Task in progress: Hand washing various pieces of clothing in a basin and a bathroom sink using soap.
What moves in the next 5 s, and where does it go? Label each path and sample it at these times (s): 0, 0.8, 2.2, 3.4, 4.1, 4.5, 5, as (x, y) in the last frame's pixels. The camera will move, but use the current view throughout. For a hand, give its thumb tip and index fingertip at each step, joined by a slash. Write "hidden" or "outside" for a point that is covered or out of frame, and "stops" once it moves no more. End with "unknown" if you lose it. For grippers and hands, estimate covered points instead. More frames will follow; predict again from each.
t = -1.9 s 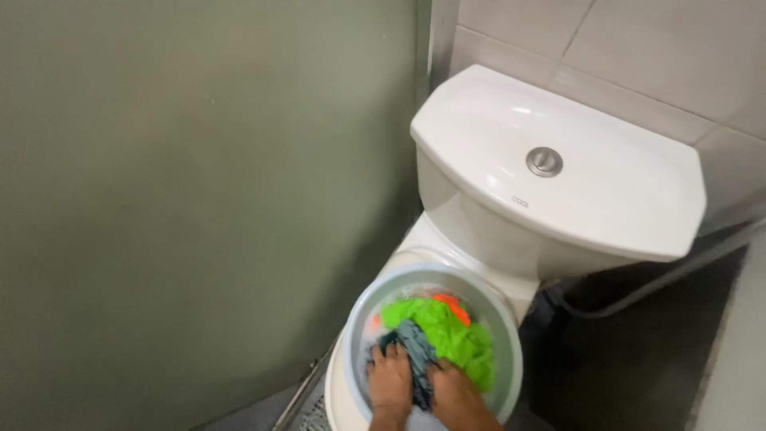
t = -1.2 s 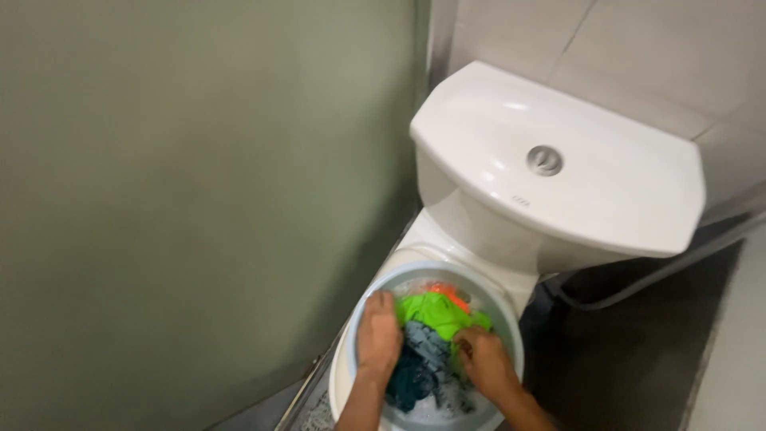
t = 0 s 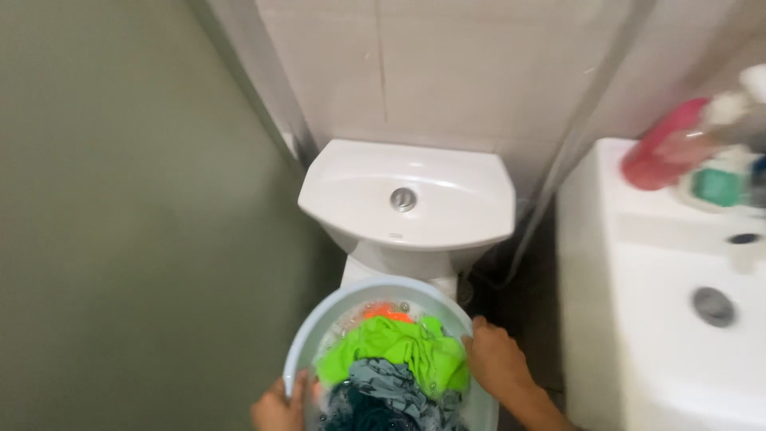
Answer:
light blue plastic basin: (393, 377) (677, 400) (615, 375) (611, 389) (637, 398) (626, 388) (628, 391)
round metal drain stopper: (713, 306) hidden (653, 302) (663, 314) stops
left hand: (302, 373)/(299, 374) (475, 367)/(464, 350) (452, 352)/(441, 347) (453, 355)/(439, 350) (464, 358)/(450, 344) (461, 354)/(444, 340) (458, 356)/(446, 344)
right hand: (465, 338)/(477, 336) (724, 297)/(729, 295) (651, 295)/(660, 297) (669, 316)/(681, 311) (650, 284)/(648, 280) (690, 310)/(671, 298) (674, 311)/(657, 307)

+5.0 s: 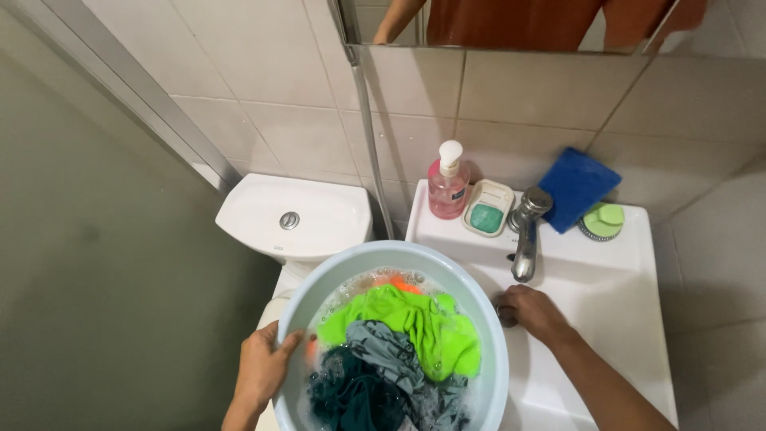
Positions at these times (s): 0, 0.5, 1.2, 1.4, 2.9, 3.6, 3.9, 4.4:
light blue plastic basin: (391, 356) (389, 358) (394, 348) (403, 351) (448, 287) (473, 303) (446, 324) (401, 325)
gray-blue garment: (397, 362) (397, 362) (397, 362) (410, 366) (563, 376) (580, 365) stops
left hand: (298, 333)/(299, 327) (291, 340)/(293, 332) (302, 334)/(303, 322) (307, 336)/(312, 317) (437, 318)/(443, 320) (429, 402)/(426, 429) (394, 357)/(390, 354) (300, 339)/(305, 310)
right hand: (510, 310)/(501, 307) (504, 300)/(502, 299) (458, 317)/(457, 281) (405, 417)/(372, 311) (550, 361)/(576, 337) (451, 310)/(456, 294) (497, 280)/(496, 279) (521, 295)/(522, 302)

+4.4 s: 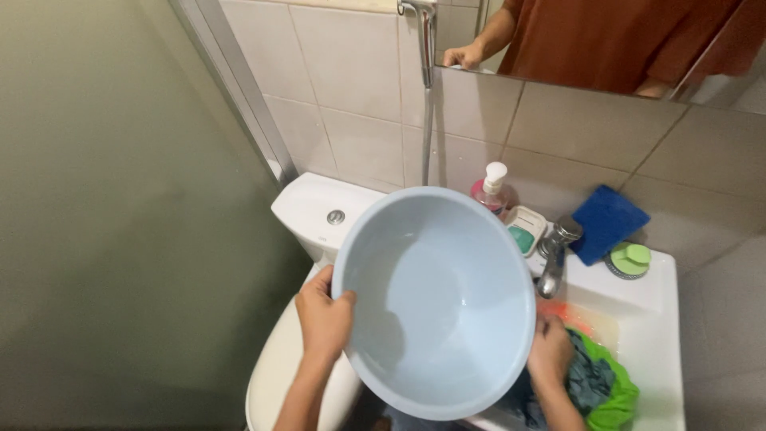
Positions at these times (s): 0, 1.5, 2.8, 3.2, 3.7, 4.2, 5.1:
light blue plastic basin: (433, 303) (499, 309) (505, 324) (502, 322) (499, 327) stops
left hand: (348, 297)/(355, 275) (433, 275)/(444, 261) (433, 291)/(445, 276) (432, 289)/(441, 276) (436, 285)/(441, 276) (450, 265)/(439, 283) (437, 281)/(435, 279)
right hand: (540, 317)/(539, 324) (483, 379)/(491, 322) (438, 318)/(458, 293) (438, 348)/(449, 310) (451, 329)/(471, 299) (438, 332)/(456, 301) (430, 339)/(440, 307)

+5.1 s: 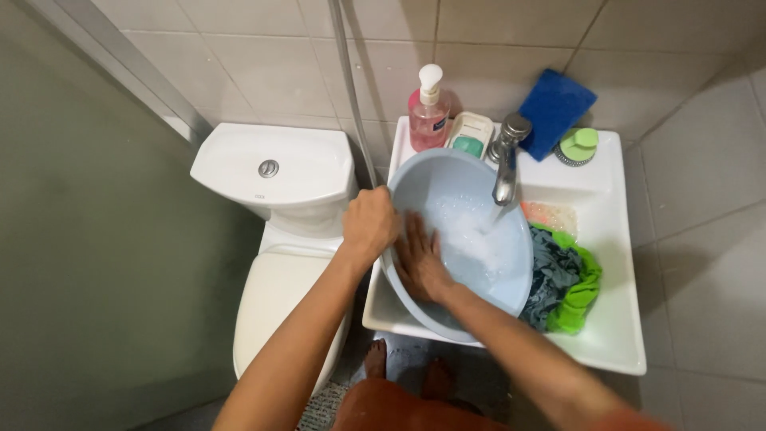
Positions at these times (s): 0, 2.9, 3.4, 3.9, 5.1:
light blue plastic basin: (457, 245) (468, 247) (468, 247) (468, 247) (426, 193)
right hand: (395, 265)/(399, 231) (449, 270)/(466, 269) (454, 278)/(474, 279) (412, 261)/(415, 239) (478, 226)/(480, 237)

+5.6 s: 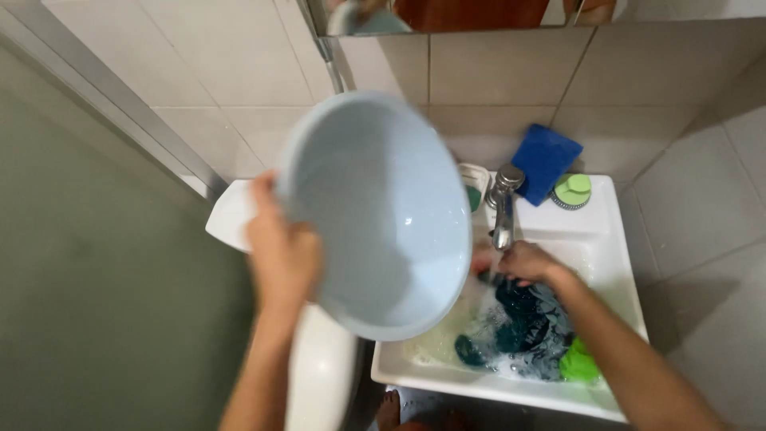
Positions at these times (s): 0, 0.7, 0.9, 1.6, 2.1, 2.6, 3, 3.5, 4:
light blue plastic basin: (376, 215) (257, 219) (260, 220) (265, 219) (263, 200) stops
neon green garment: (579, 362) (579, 362) (579, 362) (579, 362) (579, 362) (579, 362) (579, 362) (510, 250) (538, 341)
bright orange garment: (482, 260) (482, 260) (482, 260) (482, 260) (482, 260) (482, 260) (482, 260) (482, 260) (446, 298)
dark teal garment: (512, 321) (512, 321) (512, 321) (477, 283) (495, 274) (515, 279) (502, 256) (469, 275) (485, 275)
gray-blue garment: (548, 335) (548, 335) (548, 335) (548, 335) (548, 335) (546, 340) (561, 314) (572, 305) (572, 305)
chrome faucet knob: (510, 177) (492, 171) (493, 170) (503, 159) stops
left hand: (295, 229)/(283, 177) (203, 258)/(182, 242) (208, 257)/(185, 244) (209, 260)/(189, 264) (429, 298)/(433, 280) (479, 289)/(482, 275) (470, 255)/(469, 257) (478, 269)/(446, 261) (468, 257)/(451, 264)
right hand: (488, 263)/(491, 258) (486, 171)/(504, 170) (491, 158)/(505, 169) (479, 251)/(483, 257) (485, 294)/(498, 253) (520, 244)/(523, 255) (559, 248)/(560, 262) (501, 268)/(500, 242) (504, 263)/(514, 271)

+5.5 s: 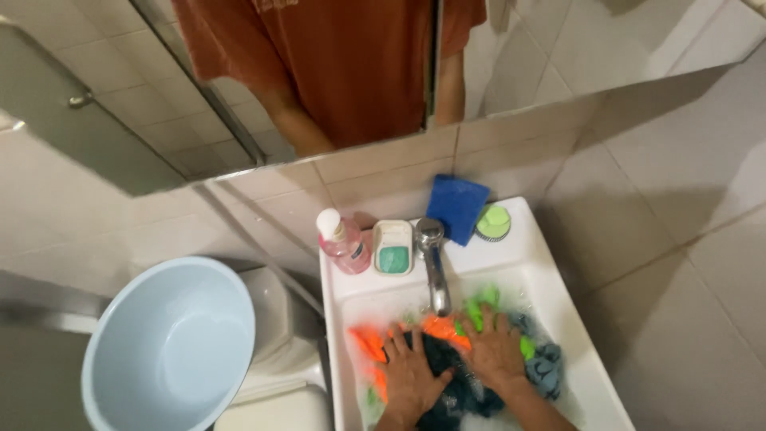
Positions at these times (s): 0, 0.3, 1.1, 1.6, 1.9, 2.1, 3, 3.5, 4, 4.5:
neon green garment: (485, 309) (536, 333) (536, 333) (547, 343) (552, 348) (529, 403) (498, 360) stops
bright orange garment: (407, 339) (421, 333) (462, 361) (525, 401) (530, 416) (472, 386) (429, 383) (410, 388) (402, 404) (418, 375)
dark teal garment: (440, 377) (459, 360) outside stops
left hand: (454, 377)/(413, 328) (433, 361)/(411, 324) (396, 386)/(407, 364) (473, 405)/(439, 331) (456, 400)/(450, 361) (405, 363)/(396, 350) (380, 332)/(401, 329) (390, 338)/(410, 340) (382, 363)/(406, 353) (400, 335)/(414, 333)
right hand: (453, 350)/(458, 313) (451, 334)/(460, 321) (490, 345)/(483, 325) (506, 352)/(498, 334) (521, 336)/(513, 318) (498, 343)/(505, 321) (372, 386)/(392, 379) (401, 359)/(412, 361) (376, 388)/(393, 357) (431, 346)/(432, 342)

